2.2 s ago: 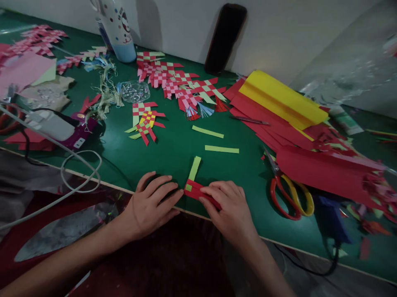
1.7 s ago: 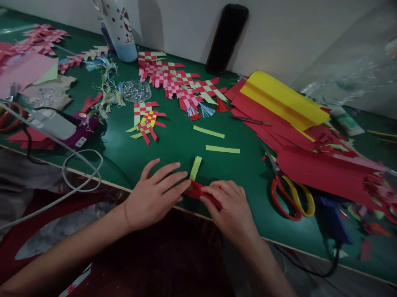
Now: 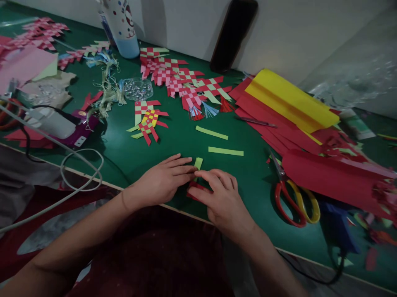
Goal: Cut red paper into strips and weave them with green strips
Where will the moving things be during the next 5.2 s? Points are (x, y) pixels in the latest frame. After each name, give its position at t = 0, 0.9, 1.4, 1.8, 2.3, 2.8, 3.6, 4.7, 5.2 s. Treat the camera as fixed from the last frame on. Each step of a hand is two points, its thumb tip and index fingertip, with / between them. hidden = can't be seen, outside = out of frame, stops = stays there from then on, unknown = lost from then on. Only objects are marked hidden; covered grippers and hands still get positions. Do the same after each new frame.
red paper strips woven with a green strip: (199, 189) (201, 194) (203, 192) (203, 192) (202, 194) (202, 193) (201, 195) (202, 194) (204, 196)
left hand: (178, 181)/(198, 177) (191, 196)/(198, 176) (191, 193)/(198, 176) (191, 194)/(199, 176) (189, 191)/(198, 177) (190, 193)/(198, 177) (187, 192)/(199, 177) (189, 193)/(198, 180) (188, 200)/(196, 189)
right hand: (208, 190)/(191, 190) (209, 194)/(202, 186) (207, 203)/(198, 197) (209, 204)/(200, 196) (211, 204)/(206, 200) (216, 202)/(208, 200) (209, 190)/(191, 182) (216, 200)/(208, 192) (217, 202)/(210, 194)

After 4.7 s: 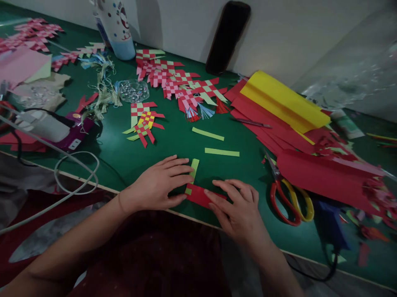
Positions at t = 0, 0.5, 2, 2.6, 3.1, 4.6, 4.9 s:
left hand: (186, 194)/(195, 181) (185, 202)/(193, 191) (178, 220)/(189, 201) (183, 216)/(188, 203) (183, 216)/(188, 203) (184, 216)/(189, 200) (183, 217)/(191, 199)
right hand: (212, 200)/(205, 193) (214, 203)/(207, 195) (218, 212)/(212, 205) (228, 201)/(222, 195) (230, 204)/(224, 198) (221, 208)/(220, 203) (223, 206)/(220, 199)

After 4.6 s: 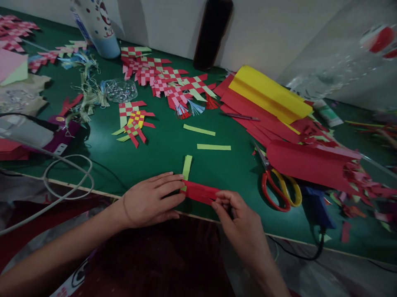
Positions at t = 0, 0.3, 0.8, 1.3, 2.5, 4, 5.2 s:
red paper strips woven with a green strip: (198, 192) (198, 192) (198, 192) (198, 191) (191, 187) (194, 190) (200, 192)
left hand: (179, 213)/(184, 197) (179, 213)/(185, 196) (178, 212)/(187, 198) (178, 212)/(188, 197) (191, 224)/(192, 196) (191, 221)/(191, 194) (187, 225)/(191, 195)
right hand: (216, 201)/(215, 197) (217, 199)/(214, 193) (218, 197)/(212, 192) (216, 196)/(213, 189) (198, 189)/(198, 194) (202, 182)/(195, 182) (226, 202)/(220, 197)

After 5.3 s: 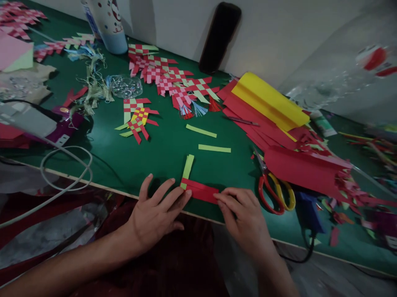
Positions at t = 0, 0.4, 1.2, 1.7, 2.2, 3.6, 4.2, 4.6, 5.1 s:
red paper strips woven with a green strip: (199, 191) (199, 191) (199, 191) (198, 191) (198, 191) (198, 190) (198, 190) (199, 190) (189, 187)
left hand: (184, 222)/(190, 194) (184, 221)/(191, 193) (184, 218)/(191, 193) (183, 219)/(191, 193) (182, 220)/(191, 193) (182, 212)/(193, 197) (182, 218)/(192, 196) stops
right hand: (222, 201)/(214, 196) (219, 198)/(219, 195) (218, 198)/(215, 197) (215, 194)/(213, 188) (218, 194)/(213, 189) (211, 189)/(207, 185) (211, 193)/(208, 188) (216, 194)/(213, 192) (195, 186)/(190, 179)

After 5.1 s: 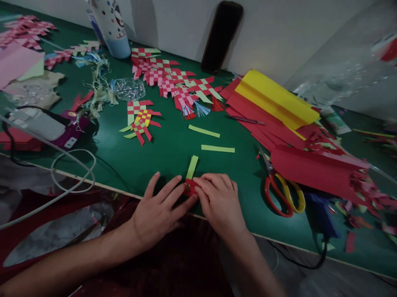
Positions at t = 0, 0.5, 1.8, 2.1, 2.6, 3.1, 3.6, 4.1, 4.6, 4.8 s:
red paper strips woven with a green strip: (192, 187) (193, 187) (196, 188) (196, 188) (197, 187) (197, 188) (201, 190) stops
left hand: (184, 219)/(196, 197) (183, 222)/(196, 197) (184, 223)/(196, 197) (183, 224)/(196, 197) (186, 225)/(196, 198) (183, 227)/(195, 190) (180, 225)/(195, 190) stops
right hand: (198, 187)/(192, 180) (202, 186)/(193, 177) (204, 181)/(190, 172) (205, 182)/(191, 172) (205, 180)/(190, 171) (204, 179)/(190, 171) (207, 195)/(206, 189) (210, 196)/(207, 192) (210, 197)/(207, 193) (209, 194)/(207, 184)

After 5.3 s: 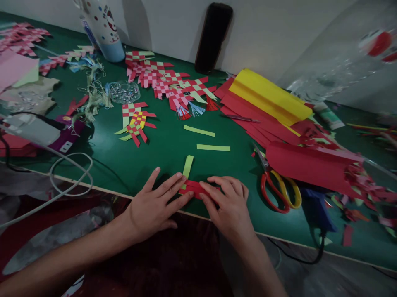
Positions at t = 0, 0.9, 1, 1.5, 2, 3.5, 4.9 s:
folded light green paper strip: (213, 148) (213, 148) (213, 148) (212, 147) (217, 146) (242, 180) (242, 180)
left hand: (178, 225)/(193, 192) (181, 225)/(190, 187) (181, 225)/(190, 187) (180, 237)/(191, 192) (173, 233)/(188, 193) (178, 193)/(186, 186) (180, 192)/(187, 186)
right hand: (204, 191)/(200, 184) (200, 195)/(195, 187) (200, 195)/(195, 187) (219, 163)/(213, 155) (225, 152)/(219, 148) (248, 197)/(258, 184) (218, 206)/(219, 202)

